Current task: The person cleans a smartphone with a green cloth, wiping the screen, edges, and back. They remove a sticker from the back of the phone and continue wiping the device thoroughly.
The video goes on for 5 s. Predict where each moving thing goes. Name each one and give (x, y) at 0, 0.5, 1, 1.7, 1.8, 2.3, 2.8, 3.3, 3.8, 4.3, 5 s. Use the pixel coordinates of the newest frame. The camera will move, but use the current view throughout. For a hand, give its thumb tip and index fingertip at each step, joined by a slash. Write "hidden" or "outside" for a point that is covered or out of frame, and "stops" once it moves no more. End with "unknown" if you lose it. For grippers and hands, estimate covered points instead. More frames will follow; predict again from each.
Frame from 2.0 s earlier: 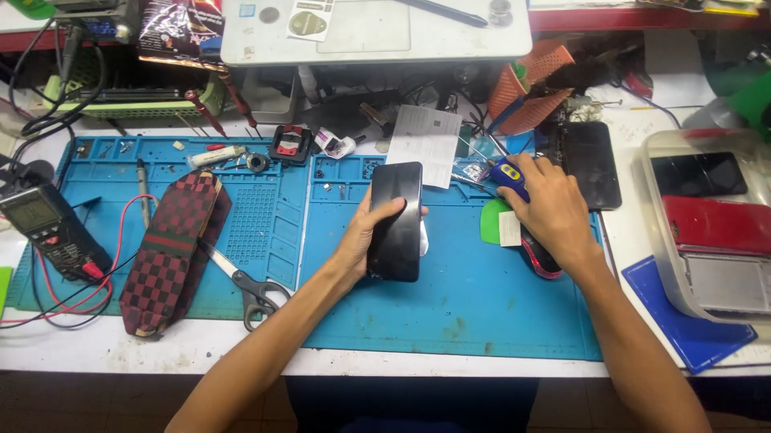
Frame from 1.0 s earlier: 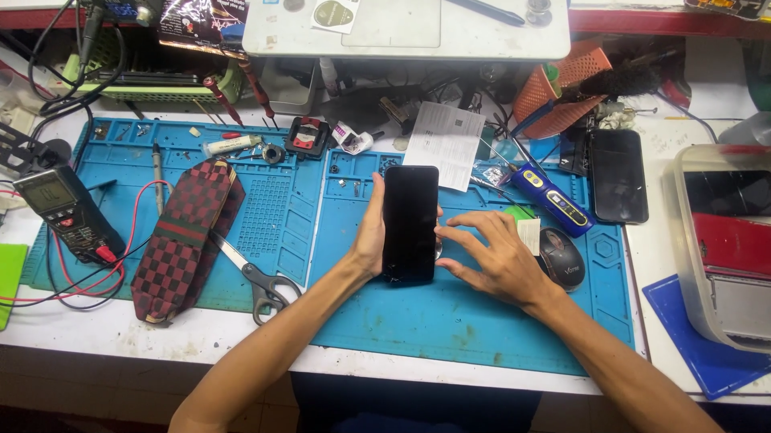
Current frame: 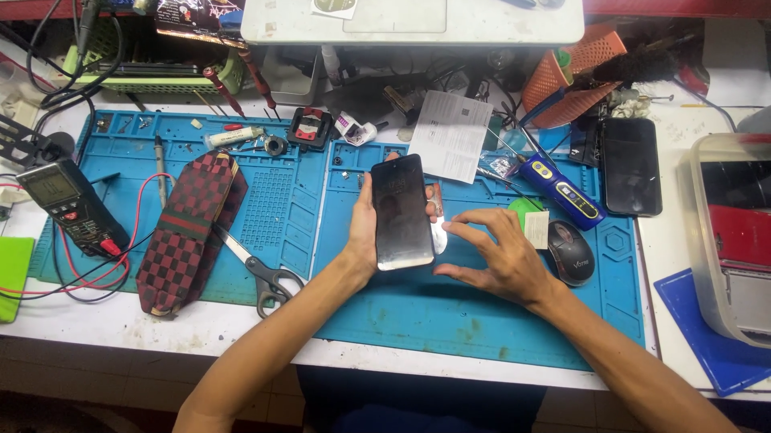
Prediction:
blue smartphone with black screen: (401, 212) (413, 226) (416, 231) (416, 231) (415, 230) (415, 233) (412, 225) (419, 232) stops
left hand: (368, 169)/(427, 181) (380, 179)/(436, 187) (417, 189)/(438, 195) (423, 197)/(434, 199) (424, 206)/(432, 201) (411, 193)/(434, 204) (405, 182)/(423, 196) (394, 184)/(431, 189) (398, 183)/(435, 192) (395, 188)/(428, 197) (399, 187)/(434, 196)
right hand: (440, 264)/(443, 227) (439, 265)/(446, 233) (438, 275)/(449, 228) (440, 275)/(450, 228) (440, 274)/(452, 227) (441, 257)/(446, 220) (445, 250)/(446, 218) (443, 261)/(431, 227) (441, 263)/(431, 235) (440, 261)/(426, 233) (447, 258)/(440, 214)

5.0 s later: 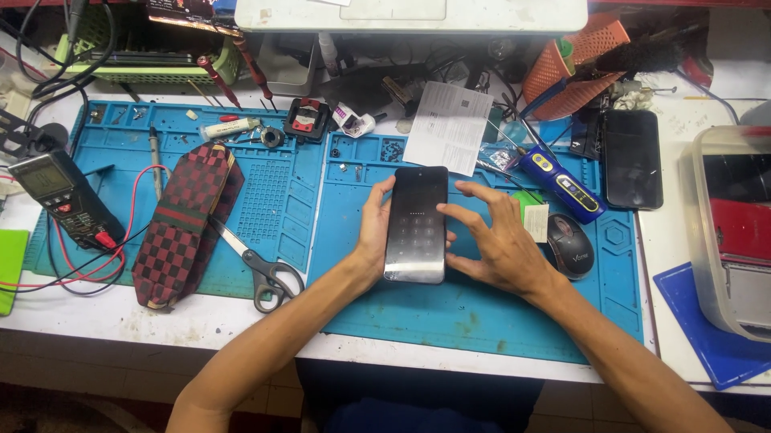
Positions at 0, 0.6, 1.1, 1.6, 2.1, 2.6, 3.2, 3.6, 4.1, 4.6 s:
blue smartphone with black screen: (417, 225) (416, 222) (416, 224) (420, 220) (394, 201) (417, 210) (416, 214) (398, 216) (422, 244) (446, 231)
small green cloth: (526, 201) (526, 201) (526, 201) (526, 201) (526, 201) (521, 206) (528, 208) (489, 230) (505, 233) (486, 234)
left hand: (398, 181)/(434, 190) (395, 178)/(432, 189) (400, 177)/(434, 190) (407, 195)/(413, 177) (382, 170)/(439, 171) (403, 159)/(443, 185) (415, 177)/(432, 173) (401, 177)/(454, 186) (437, 191)/(461, 262) (412, 179)/(463, 202)
right hand: (446, 253)/(440, 208) (444, 262)/(431, 255) (445, 247)/(440, 215) (449, 241)/(448, 201) (497, 198)/(503, 192) (498, 219)/(514, 204) (515, 226)/(511, 199) (503, 209)/(495, 197) (485, 225)/(479, 191) (490, 209)/(488, 192)

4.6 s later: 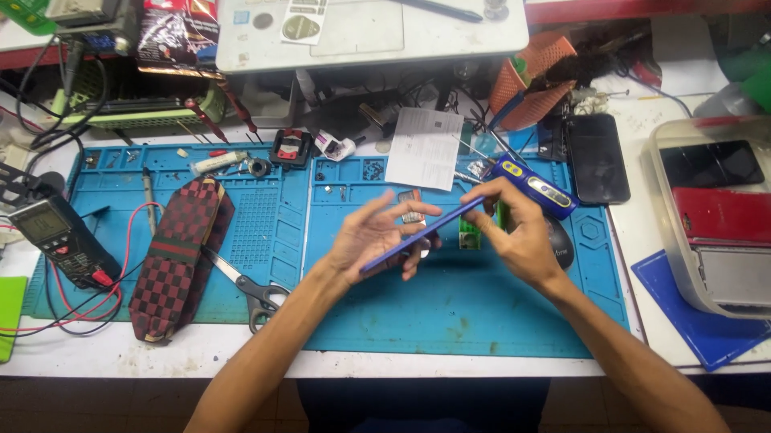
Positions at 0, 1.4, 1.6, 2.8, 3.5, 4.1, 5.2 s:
blue smartphone with black screen: (422, 236) (390, 208) (387, 207) (407, 240) stops
small white and purple glue bottle: (335, 146) (335, 146) (335, 146) (335, 146) (332, 137) (434, 211) (429, 208)
left hand: (388, 191)/(439, 209) (400, 202)/(389, 175) (395, 196)/(386, 172) (401, 206)/(390, 217) (334, 167)/(340, 139) (436, 221)/(450, 197) (427, 216)/(443, 194)
right hand: (463, 213)/(460, 197) (436, 231)/(427, 214) (435, 240)/(422, 219) (437, 236)/(442, 241) (448, 217)/(442, 216) (460, 203)/(465, 224) (452, 211)/(453, 222)

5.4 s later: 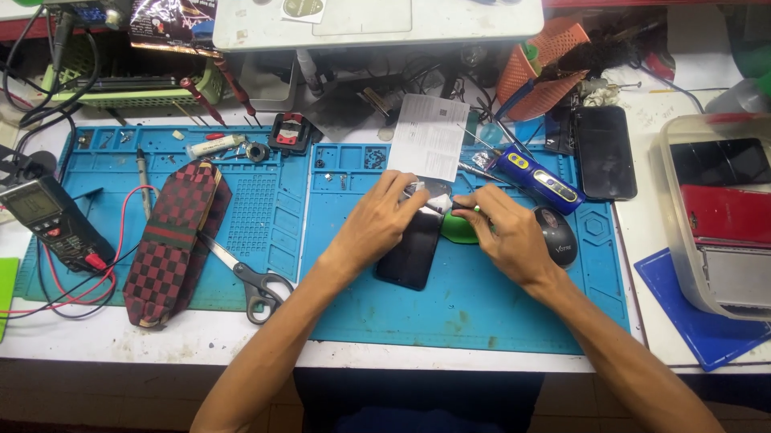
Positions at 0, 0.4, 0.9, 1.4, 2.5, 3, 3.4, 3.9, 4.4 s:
blue smartphone with black screen: (414, 236) (414, 236) (414, 236) (420, 230) (405, 213) (423, 228) (411, 211) (398, 198) (403, 205)
small white and purple glue bottle: (430, 201) (385, 179) (356, 170) (350, 178) stops
small black bottle cap: (463, 206) (467, 198) (469, 194) (476, 188) (481, 190) (469, 199) (457, 215) (453, 220) (438, 241)
left hand: (411, 197)/(426, 193) (376, 175)/(393, 181) (374, 175)/(376, 146) (436, 216)/(414, 193) (394, 184)/(431, 192) (439, 214)/(439, 161) (422, 195)/(412, 151) (398, 176)/(407, 170) (404, 181)/(411, 182)
right hand: (455, 209)/(458, 208) (474, 203)/(463, 206) (468, 197)/(461, 190) (473, 192)/(474, 185) (478, 197)/(485, 185) (469, 203)/(473, 193) (456, 220)/(459, 210) (452, 224)/(454, 214) (438, 251)/(441, 238)

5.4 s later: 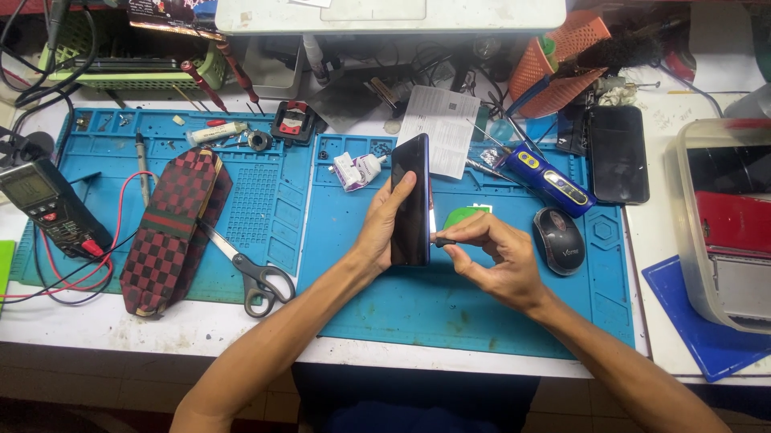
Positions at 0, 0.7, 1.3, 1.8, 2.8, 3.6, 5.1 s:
blue smartphone with black screen: (411, 201) (409, 199) (413, 201) (424, 228) (430, 242) stops
small white and purple glue bottle: (357, 170) (357, 170) (357, 170) (357, 170) (425, 194) (430, 199) (436, 204)
small black bottle cap: (443, 242) (440, 240) (444, 235) (491, 193) (474, 196) (476, 200) hidden
left hand: (412, 176)/(420, 169) (412, 175)/(419, 168) (418, 174)/(424, 167) (442, 209)/(419, 200) (445, 208)/(455, 185) (449, 215)/(465, 186) (448, 214)/(445, 189)
right hand: (444, 250)/(447, 238) (441, 248)/(443, 238) (446, 244)/(451, 234) (499, 192)/(502, 189) (484, 198)/(487, 192) (492, 201)/(496, 196) (470, 196)/(479, 243)

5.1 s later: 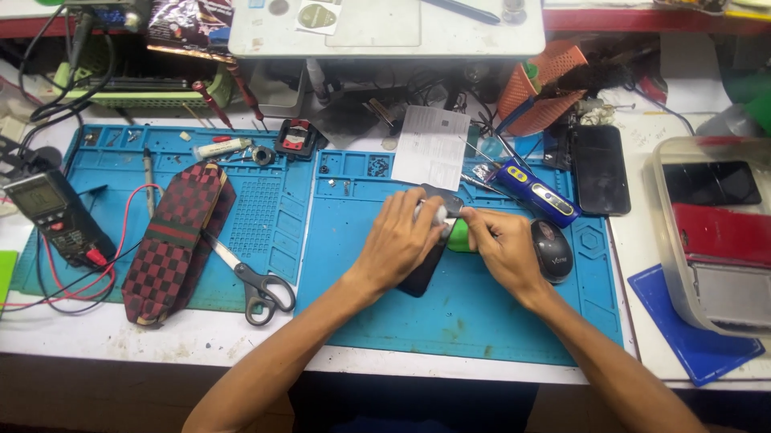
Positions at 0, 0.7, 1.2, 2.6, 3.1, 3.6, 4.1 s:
blue smartphone with black screen: (426, 247) (429, 239) (401, 193) (413, 198) (411, 200) (411, 198) (407, 194)
small white and purple glue bottle: (431, 213) (349, 190) stops
left hand: (442, 224)/(439, 200) (442, 256)/(416, 196) (408, 182)/(395, 161) (409, 183)/(407, 168) (411, 186)/(385, 169) (397, 191)/(396, 177) (395, 179)/(396, 163)
right hand: (462, 206)/(471, 251) (473, 200)/(479, 226) (457, 217)/(456, 214) (442, 242)/(438, 229) (452, 237)/(441, 232) (446, 243)/(441, 238) (448, 239)/(446, 236)

